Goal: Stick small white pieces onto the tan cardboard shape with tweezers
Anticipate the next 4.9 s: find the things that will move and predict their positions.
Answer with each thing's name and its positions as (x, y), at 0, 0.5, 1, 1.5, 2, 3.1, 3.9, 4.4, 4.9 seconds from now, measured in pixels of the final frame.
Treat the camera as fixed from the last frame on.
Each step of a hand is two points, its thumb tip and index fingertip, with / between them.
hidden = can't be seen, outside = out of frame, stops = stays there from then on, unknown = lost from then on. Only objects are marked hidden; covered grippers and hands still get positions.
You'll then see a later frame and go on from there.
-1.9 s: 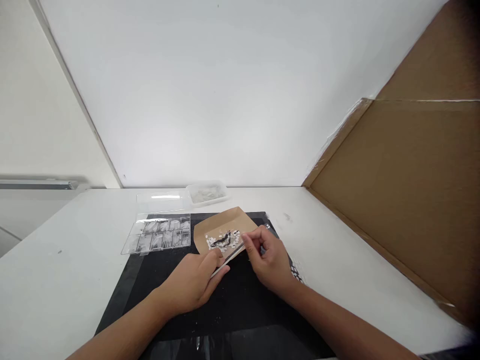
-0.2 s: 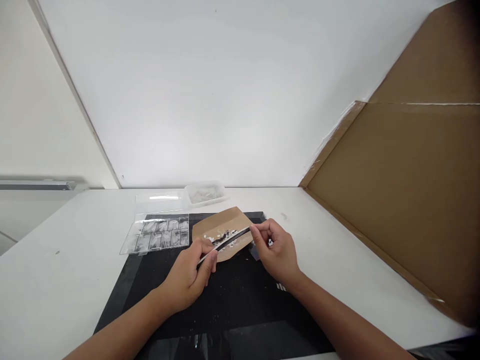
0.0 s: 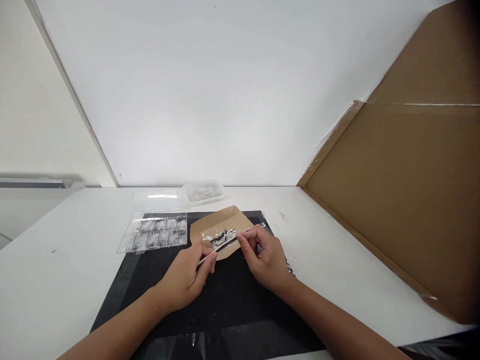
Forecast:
dark curved nail file: (224, 245) (225, 243) (224, 243) (222, 244) (225, 244) (223, 243) (221, 237) (217, 241) (209, 237)
small clear nail tip: (238, 235) (237, 235) (241, 231) (238, 231) (229, 246) (243, 228) (236, 238) (238, 236) (238, 235)
left hand: (213, 256)/(211, 267) (215, 258)/(211, 265) (215, 257)/(212, 263) (214, 255)/(212, 261) (216, 255)/(212, 263) (215, 255)/(212, 260) (214, 253)/(214, 247) (212, 250)/(215, 241) (203, 240)/(207, 242)
right hand: (242, 236)/(244, 241) (241, 236)/(244, 243) (242, 234)/(244, 242) (240, 234)/(243, 243) (233, 246)/(236, 252) (244, 231)/(246, 237) (239, 240)/(239, 242) stops

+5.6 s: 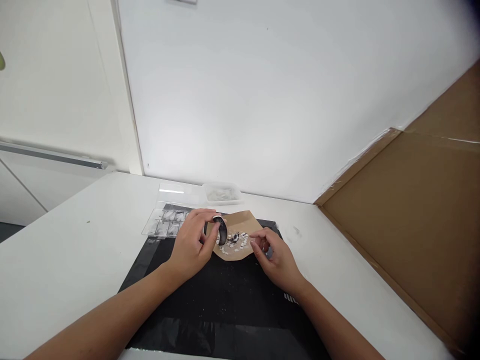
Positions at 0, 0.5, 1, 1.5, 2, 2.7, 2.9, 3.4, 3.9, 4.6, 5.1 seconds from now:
dark curved nail file: (221, 224) (222, 226) (221, 227) (223, 230) (223, 233) (221, 232) (225, 237) (228, 243) stops
tan paper tray with white scraps: (235, 235) (235, 235) (234, 234) (236, 235) (238, 236) (235, 241) (236, 244) stops
small clear nail tip: (250, 237) (248, 241) (248, 240) (254, 235) (253, 237) (253, 239) (254, 237) (256, 234) (267, 227) hidden hidden
left hand: (217, 225)/(220, 217) (216, 225)/(220, 214) (214, 221)/(213, 210) (215, 222)/(216, 210) (220, 233)/(217, 215) (211, 224)/(207, 206) (212, 224)/(213, 210) (187, 220)/(202, 202) (183, 203)/(174, 184) (195, 217)/(194, 217) (196, 218)/(194, 217)
right hand: (253, 242)/(250, 237) (252, 246)/(249, 244) (253, 245)/(249, 241) (257, 237)/(255, 237) (256, 238)/(254, 238) (255, 240)/(254, 240) (257, 238)/(255, 240) (259, 235)/(259, 237) (272, 227)/(274, 227) (269, 231)/(265, 227) (291, 231)/(287, 224)

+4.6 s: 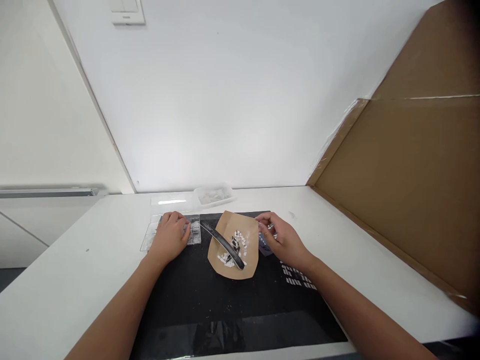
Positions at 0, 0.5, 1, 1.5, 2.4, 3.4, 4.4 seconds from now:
left hand: (190, 225)/(189, 224) (191, 226)/(190, 224) (191, 226)/(190, 224) (191, 225)/(190, 224) (191, 225)/(189, 224) (185, 224)/(184, 228) (176, 222)/(177, 224)
right hand: (260, 223)/(256, 220) (284, 218)/(279, 212) (298, 216)/(297, 207) (289, 212)/(291, 209) (291, 209)/(289, 209) (289, 211)/(286, 209) (295, 206)/(282, 212)

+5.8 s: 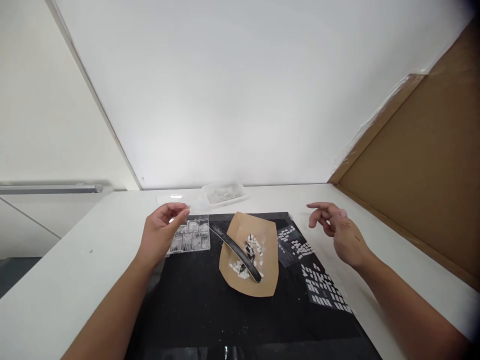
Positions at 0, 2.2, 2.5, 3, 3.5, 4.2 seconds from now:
small clear nail tip: (188, 208) (185, 224) (188, 220) (241, 246) (253, 263) (254, 264)
left hand: (189, 211)/(186, 208) (186, 226)/(184, 228) (192, 222)/(188, 224) (239, 247)/(239, 250) (251, 267)/(247, 265) (251, 267)/(249, 262)

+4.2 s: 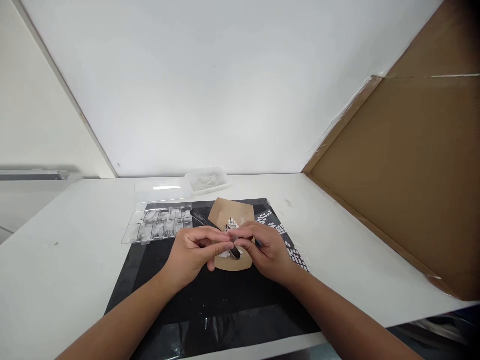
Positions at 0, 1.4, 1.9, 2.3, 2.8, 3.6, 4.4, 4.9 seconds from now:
small clear nail tip: (234, 243) (186, 199) (150, 188) (173, 196) (203, 217) (224, 232) stops
left hand: (232, 245)/(230, 241) (183, 206)/(187, 200) (146, 193)/(151, 190) (168, 201)/(176, 194) (201, 222)/(206, 216) (218, 235)/(227, 231) (216, 234)/(222, 234) (216, 236)/(224, 230)
right hand: (236, 239)/(228, 235) (222, 223)/(222, 219) (180, 221)/(174, 225) (186, 215)/(182, 214) (243, 226)/(240, 207) (228, 240)/(228, 229) (226, 237)/(224, 231) (229, 237)/(229, 237)

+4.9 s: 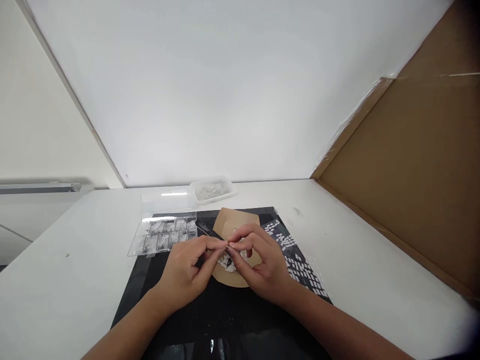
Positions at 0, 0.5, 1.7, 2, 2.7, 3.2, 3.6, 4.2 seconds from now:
dark curved nail file: (217, 236) (217, 236) (217, 236) (217, 236) (217, 236) (217, 236) (224, 247) (222, 249)
small clear nail tip: (227, 245) (229, 249) (226, 249) (229, 249) (228, 251) (235, 236) (231, 242) (233, 231)
left hand: (219, 251)/(228, 245) (218, 254)/(231, 250) (218, 255)/(224, 254) (220, 255)/(227, 253) (222, 253)/(230, 251) (214, 243)/(224, 235) (210, 244)/(220, 236) (212, 248)/(218, 240)
right hand: (233, 252)/(233, 253) (234, 254)/(238, 259) (232, 253)/(239, 263) (232, 255)/(237, 259) (231, 251)/(232, 253) (238, 238)/(238, 238) (232, 244)/(232, 246) (238, 234)/(232, 233)

